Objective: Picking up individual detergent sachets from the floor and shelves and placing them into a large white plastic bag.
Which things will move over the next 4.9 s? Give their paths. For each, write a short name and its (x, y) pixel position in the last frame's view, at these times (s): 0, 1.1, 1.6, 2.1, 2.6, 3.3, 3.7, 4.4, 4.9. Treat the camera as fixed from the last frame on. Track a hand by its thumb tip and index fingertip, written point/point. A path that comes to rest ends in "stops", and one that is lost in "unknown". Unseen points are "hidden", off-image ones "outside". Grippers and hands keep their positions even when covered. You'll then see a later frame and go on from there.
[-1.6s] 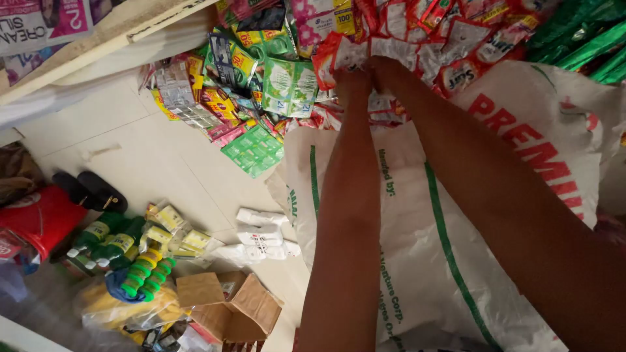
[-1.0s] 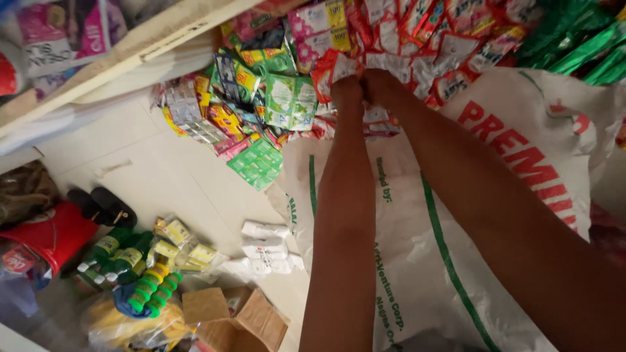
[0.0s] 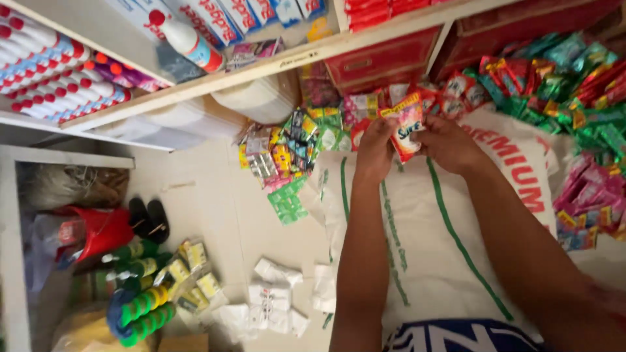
red Surf detergent sachet: (407, 129) (389, 125) (404, 133) (401, 132) (400, 129) (405, 128) (410, 128) (420, 121) (387, 129)
left hand: (392, 120)/(395, 118) (359, 122)/(367, 118) (390, 123)/(392, 114) (379, 118)/(382, 121) (386, 120)/(387, 119) (402, 120)/(400, 130) (403, 126)/(400, 133) (390, 114)/(403, 115) (355, 118)/(376, 110)
right hand: (412, 135)/(408, 124) (421, 127)/(422, 128) (413, 135)/(411, 131) (413, 122)/(417, 130) (411, 125)/(412, 126) (418, 123)/(422, 122) (420, 119)/(423, 117) (435, 110)/(433, 105) (406, 137)/(406, 136)

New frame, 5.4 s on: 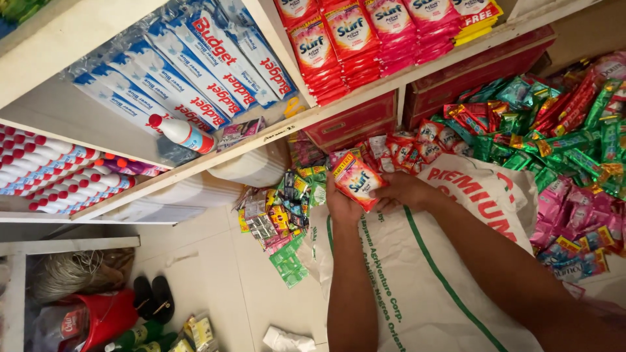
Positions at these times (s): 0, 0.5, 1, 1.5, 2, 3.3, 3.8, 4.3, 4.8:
red Surf detergent sachet: (358, 181) (364, 180) (365, 180) (364, 181) (369, 181) (381, 176) (364, 175) (374, 191) (391, 167)
left hand: (327, 173)/(345, 165) (345, 170)/(356, 169) (335, 172)/(355, 168) (337, 174)/(352, 166) (339, 175)/(358, 168) (343, 176)/(353, 172) (331, 172)/(342, 176) (356, 173)/(376, 168) (345, 178)/(349, 159)
right hand: (373, 195)/(370, 190) (376, 192)/(380, 167) (374, 189)/(380, 185) (379, 179)/(379, 183) (375, 176)/(372, 158) (392, 163)/(394, 166) (394, 199)/(387, 202) (389, 169)/(390, 148) (427, 136)/(391, 140)

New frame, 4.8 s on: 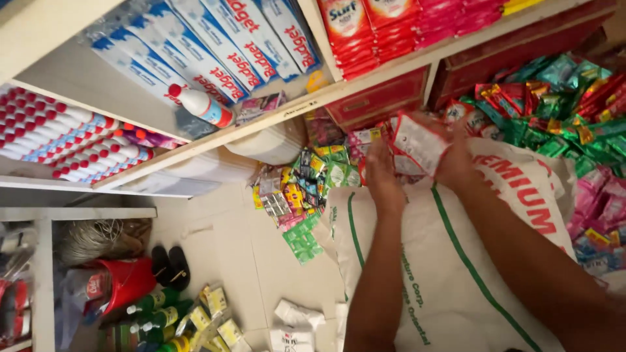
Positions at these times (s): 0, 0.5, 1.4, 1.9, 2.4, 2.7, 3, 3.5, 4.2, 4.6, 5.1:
red Surf detergent sachet: (421, 144) (381, 170) (381, 173) (383, 172) (402, 159) (407, 154) (416, 152) (407, 160) (375, 183) (390, 183) (395, 182)
left hand: (370, 154)/(376, 133) (361, 155)/(374, 135) (338, 158)/(367, 136) (346, 156)/(367, 132) (377, 155)/(384, 152) (406, 161)/(408, 162) (415, 167)/(412, 157) (365, 152)/(382, 155) (351, 193)/(359, 151) (364, 157)/(392, 146) (353, 157)/(393, 142)
right hand: (465, 111)/(423, 114) (371, 175)/(379, 139) (407, 133)/(400, 124) (400, 143)/(402, 147) (412, 139)/(409, 137) (419, 130)/(419, 132) (425, 121)/(422, 122) (415, 128)/(415, 127) (367, 171)/(369, 138) (371, 178)/(377, 141) (412, 142)/(409, 143)

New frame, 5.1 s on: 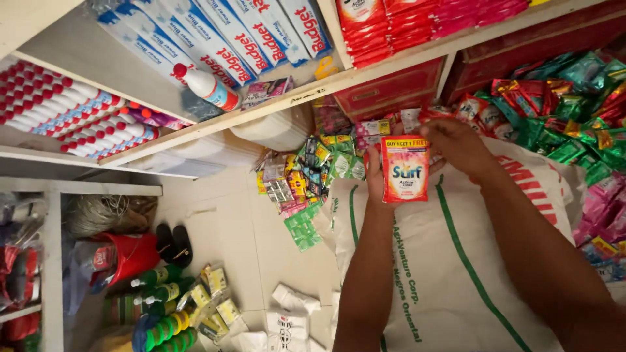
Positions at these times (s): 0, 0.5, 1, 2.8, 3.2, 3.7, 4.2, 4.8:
red Surf detergent sachet: (405, 169) (421, 147) (406, 74) outside outside outside hidden hidden
red Surf detergent sachet: hidden hidden hidden hidden hidden hidden (415, 158) (399, 147)
left hand: (364, 142)/(405, 129) (401, 166)/(415, 153) (400, 99)/(406, 111) (395, 130)/(398, 131) (396, 138)/(398, 139) (398, 136)/(399, 139) (406, 132)/(408, 138) (402, 158)/(390, 160)
right hand: (425, 130)/(421, 131) (442, 118)/(436, 119) (420, 28)/(417, 29) (446, 147)/(440, 145) (427, 151)/(429, 153) (431, 134)/(434, 134) (426, 148)/(429, 146) (411, 167)/(407, 153)

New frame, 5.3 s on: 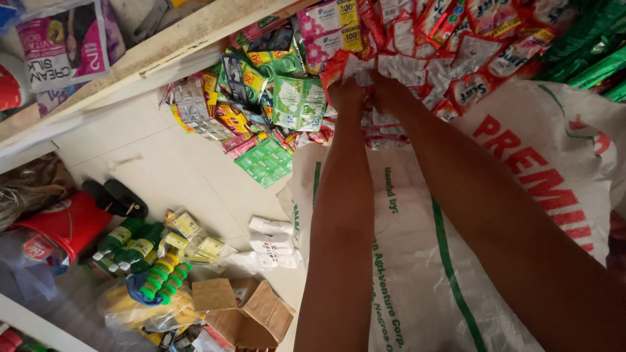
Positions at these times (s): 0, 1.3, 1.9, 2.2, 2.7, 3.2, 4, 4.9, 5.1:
red Surf detergent sachet: (358, 70) (351, 73) (391, 208) (354, 185) (351, 189) (344, 179) (361, 182) (358, 164) (361, 155)
left hand: (358, 82)/(353, 84) (342, 81)/(349, 78) (376, 185)/(372, 173) (337, 178)/(331, 158) (316, 179)/(321, 160) (300, 162)/(321, 137) (306, 169)/(320, 146) (319, 150)/(337, 129) (322, 142)/(341, 123)
right hand: (373, 102)/(369, 75) (367, 75)/(362, 60) (411, 202)/(416, 211) (384, 199)/(387, 181) (379, 204)/(382, 193) (371, 221)/(380, 215) (384, 201)/(389, 184) (387, 190)/(385, 182) (388, 183)/(384, 171)

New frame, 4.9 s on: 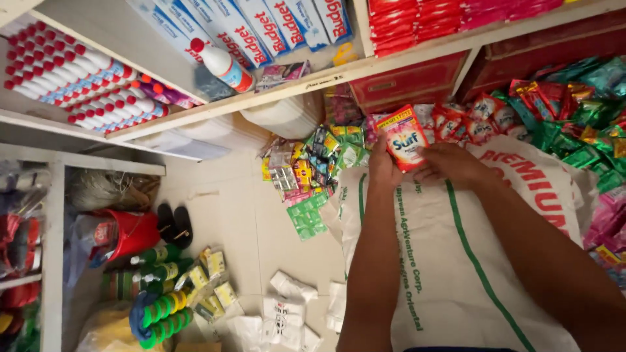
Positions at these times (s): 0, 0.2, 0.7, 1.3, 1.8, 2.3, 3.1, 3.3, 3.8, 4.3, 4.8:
red Surf detergent sachet: (404, 140) (405, 137) (406, 142) (408, 146) (425, 139) (424, 131) (445, 125) (443, 126) (401, 141) stops
left hand: (379, 136)/(391, 131) (381, 133)/(394, 130) (382, 132)/(394, 130) (387, 134)/(397, 129) (387, 132)/(404, 126) (405, 135)/(412, 130) (422, 150)/(423, 134) (424, 152)/(424, 132) (383, 135)/(389, 132) (373, 135)/(385, 127) (375, 134)/(390, 129)
right hand: (421, 150)/(419, 156) (422, 150)/(419, 152) (418, 155)/(419, 151) (418, 153)/(419, 153) (428, 137)/(424, 143) (424, 133)/(425, 132) (449, 117)/(450, 115) (446, 118)/(448, 116) (410, 157)/(414, 149) (419, 146)/(421, 150) (420, 150)/(426, 156)

